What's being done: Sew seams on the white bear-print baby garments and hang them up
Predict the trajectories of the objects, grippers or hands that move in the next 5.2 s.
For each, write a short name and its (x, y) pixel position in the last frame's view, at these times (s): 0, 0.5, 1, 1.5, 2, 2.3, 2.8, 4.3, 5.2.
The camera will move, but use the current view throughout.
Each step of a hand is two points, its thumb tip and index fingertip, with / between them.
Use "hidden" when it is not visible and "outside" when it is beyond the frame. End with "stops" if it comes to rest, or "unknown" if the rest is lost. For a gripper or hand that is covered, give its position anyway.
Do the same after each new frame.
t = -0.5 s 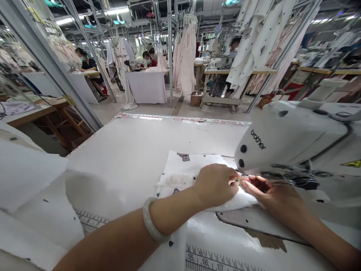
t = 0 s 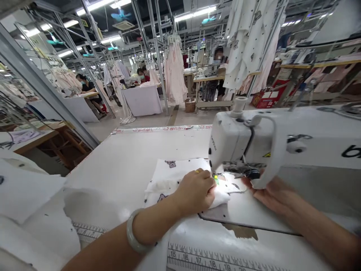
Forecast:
small white bear-print garment piece with ruffles: (170, 184) (172, 188) (168, 187) (169, 186) (168, 186) (169, 185) (169, 187) (166, 174) (171, 215)
left hand: (209, 188)/(211, 193) (212, 196)/(214, 198) (212, 194)/(221, 190) (214, 196)/(218, 196) (212, 195)/(218, 191) (207, 189)/(214, 185) (213, 197)/(220, 195) (206, 181)/(215, 183) (177, 152)/(180, 146)

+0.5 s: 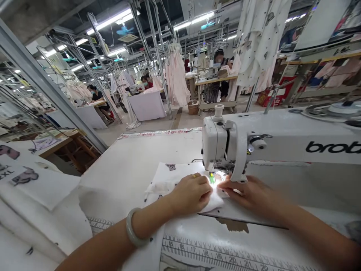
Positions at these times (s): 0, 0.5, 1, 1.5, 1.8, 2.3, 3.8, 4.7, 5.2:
small white bear-print garment piece with ruffles: (171, 187) (168, 186) (167, 185) (167, 185) (168, 184) (167, 185) (165, 174) (170, 211) (173, 225)
left hand: (206, 193)/(209, 196) (206, 191)/(215, 188) (208, 193)/(212, 193) (206, 192)/(213, 189) (203, 187)/(210, 184) (206, 193)/(213, 192) (202, 180)/(211, 182) (176, 154)/(179, 148) (203, 189)/(201, 181)

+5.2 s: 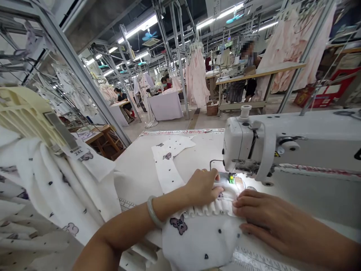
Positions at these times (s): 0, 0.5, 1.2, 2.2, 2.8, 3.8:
small white bear-print garment piece with ruffles: (191, 217) (189, 228) (194, 220) (195, 212) (199, 209) (201, 200)
large white bear-print garment: (62, 192) (62, 192) (62, 192) (62, 192) (62, 192) (72, 216)
left hand: (222, 189)/(219, 181) (224, 207)/(236, 199) (223, 198)/(235, 194) (219, 188)/(232, 187) (218, 188)/(232, 187) (185, 241)/(180, 244)
right hand: (240, 223)/(235, 222) (246, 206)/(233, 196) (246, 202)/(232, 187) (249, 199)/(237, 190) (246, 207)/(235, 192) (233, 237)/(214, 205)

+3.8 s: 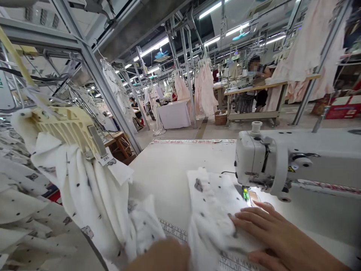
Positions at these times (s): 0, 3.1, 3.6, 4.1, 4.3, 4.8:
small white bear-print garment piece with ruffles: (213, 211) (186, 161) stops
large white bear-print garment: (107, 211) hidden (175, 222) (159, 202) (164, 191) (186, 182)
left hand: (196, 254)/(192, 257) (228, 226)/(232, 211) (190, 166)/(185, 159) (237, 190)/(238, 185) (237, 193)/(233, 188) (242, 198)/(237, 195)
right hand: (248, 255)/(227, 217) (239, 197)/(216, 205) unknown

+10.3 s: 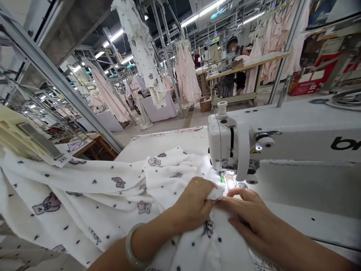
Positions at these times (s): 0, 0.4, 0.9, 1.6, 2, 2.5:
left hand: (211, 199)/(218, 198) (213, 203)/(220, 203) (216, 220)/(228, 212) (212, 196)/(224, 192) (219, 197)/(222, 199) (224, 204)/(226, 194)
right hand: (230, 217)/(211, 200) (238, 226)/(229, 229) (241, 231)/(233, 233) (235, 215)/(230, 216) (236, 217)/(234, 225) (236, 203)/(223, 189)

